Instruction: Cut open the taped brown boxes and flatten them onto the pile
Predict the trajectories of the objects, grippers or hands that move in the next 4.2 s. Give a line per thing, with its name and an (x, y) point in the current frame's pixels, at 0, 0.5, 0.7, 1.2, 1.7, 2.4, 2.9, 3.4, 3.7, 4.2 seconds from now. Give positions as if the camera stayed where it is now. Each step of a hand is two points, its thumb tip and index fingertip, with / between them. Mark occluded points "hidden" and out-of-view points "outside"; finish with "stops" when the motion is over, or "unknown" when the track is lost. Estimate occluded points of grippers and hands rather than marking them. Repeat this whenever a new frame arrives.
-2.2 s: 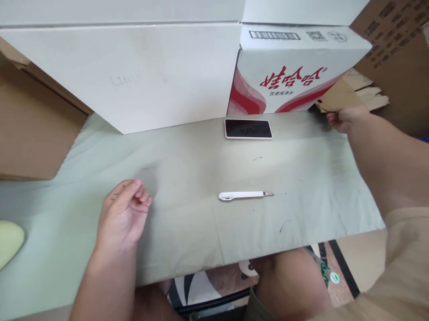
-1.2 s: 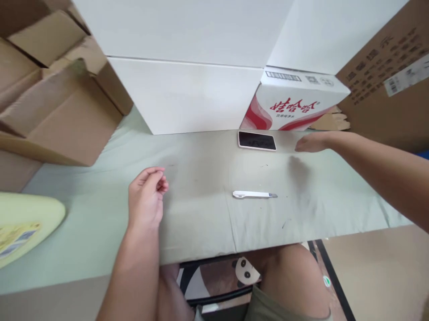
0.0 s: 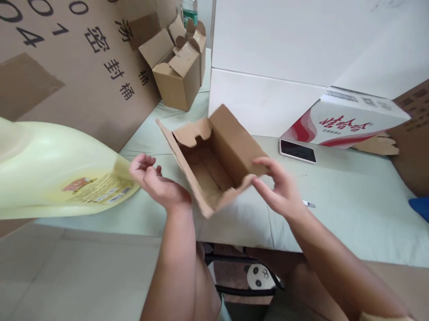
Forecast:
small brown taped cardboard box: (213, 160) (216, 195) (217, 194) (226, 196) (232, 196) stops
left hand: (153, 168)/(144, 160) (220, 157)/(223, 155) (236, 157)/(235, 161) (245, 159)/(233, 151) (242, 157)/(235, 152) (237, 159)/(241, 158) (255, 186)/(251, 161) (251, 188)/(250, 163) (251, 188)/(251, 163) (251, 184)/(251, 158)
right hand: (248, 177)/(248, 164) (284, 215)/(326, 189) (297, 216)/(337, 186) (299, 235)/(292, 201) (305, 229)/(291, 203) (302, 228)/(289, 198) (300, 228)/(285, 200) (300, 227)/(284, 206) (299, 226)/(282, 205) (300, 227)/(286, 208)

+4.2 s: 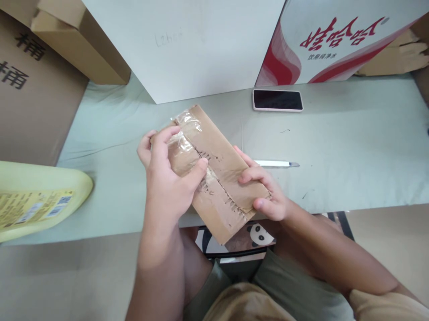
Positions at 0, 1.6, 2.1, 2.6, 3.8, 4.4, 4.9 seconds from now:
small brown taped cardboard box: (213, 174) (211, 174) (211, 174) (212, 176) (199, 176) (198, 153) (225, 154)
right hand: (250, 209)/(237, 187) (269, 201)/(239, 167) (266, 204)/(237, 168) (264, 207)/(233, 186) (256, 171)/(233, 159) (251, 191)/(231, 153) (280, 194)/(257, 171)

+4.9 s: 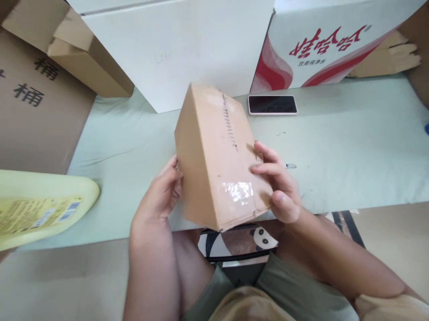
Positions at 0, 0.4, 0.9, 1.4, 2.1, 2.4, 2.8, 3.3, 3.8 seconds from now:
small brown taped cardboard box: (221, 159) (202, 166) (210, 167) (198, 185) (219, 192) (231, 199) stops
white utility knife: (288, 166) (288, 166) (288, 166) (288, 166) (331, 118) (309, 167) (281, 175) (265, 177) (256, 185)
left hand: (189, 172)/(192, 154) (173, 179)/(160, 143) (190, 181)/(196, 157) (168, 158)/(154, 139) (187, 167)/(171, 137) (201, 174)/(194, 143) (204, 175)/(204, 151) (204, 178)/(203, 149) (202, 179)/(202, 149)
right hand: (271, 195)/(250, 174) (241, 209)/(225, 189) (243, 206)/(235, 191) (249, 211)/(234, 198) (301, 133)/(303, 126) (295, 168)/(304, 159) (262, 175)/(270, 182) (263, 179)/(266, 187) (252, 185)/(259, 201)

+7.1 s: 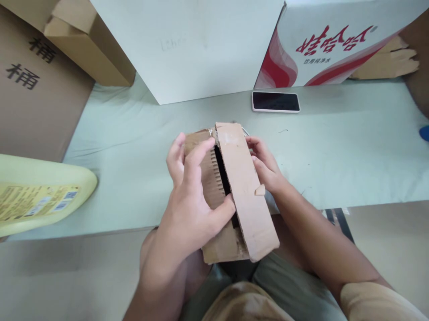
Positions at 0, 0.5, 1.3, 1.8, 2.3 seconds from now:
small brown taped cardboard box: (231, 192) (212, 184) (206, 140) (227, 139) (221, 137)
left hand: (237, 195)/(213, 143) (174, 169)/(155, 134) (159, 150)/(166, 145) (181, 148)/(183, 159) (178, 151)/(164, 146)
right hand: (249, 158)/(240, 143) (247, 143)/(244, 140) (266, 140)/(253, 135) (273, 142)/(253, 138) (280, 134)/(250, 137)

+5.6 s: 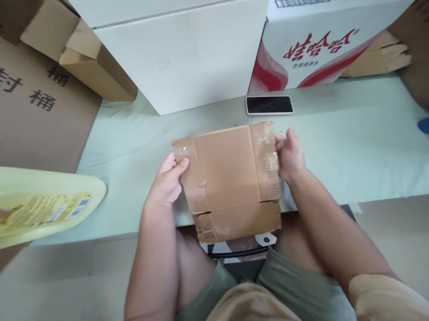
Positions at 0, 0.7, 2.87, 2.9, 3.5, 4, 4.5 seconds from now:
small brown taped cardboard box: (229, 180) (188, 117) (370, 61) stops
small brown taped cardboard box: (94, 62) (94, 62) (94, 62) (94, 62) (94, 62) (30, 111) (193, 146)
left hand: (194, 159)/(189, 152) (142, 148)/(142, 148) (139, 139)/(162, 143) (134, 141)/(158, 144) (58, 167)/(95, 168) (57, 172)/(84, 175) (64, 160)/(84, 155)
right hand: (274, 128)/(257, 143) (288, 132)/(263, 139) (350, 83)/(346, 85) (346, 84)/(341, 88) (99, 131)/(74, 122) (101, 116)/(106, 113) (212, 145)/(211, 130)

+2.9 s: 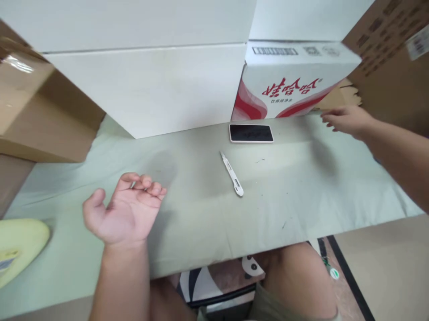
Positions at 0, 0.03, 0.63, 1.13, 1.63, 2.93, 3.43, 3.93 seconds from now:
small brown taped cardboard box: (47, 111) (47, 111) (47, 111) outside (178, 180) (199, 215) (204, 216) (181, 170)
left hand: (97, 187)/(132, 183) (91, 190)/(127, 186) outside/(28, 226) outside/(8, 236) outside/(11, 209) (148, 181)/(151, 166) (149, 181)/(155, 174) (144, 171)/(164, 184)
right hand: (321, 119)/(318, 120) (318, 121)/(314, 123) (48, 168)/(12, 156) (55, 148)/(63, 143) (191, 195)/(191, 174) (250, 248)/(236, 225) (266, 237)/(238, 199) (242, 245)/(224, 208)

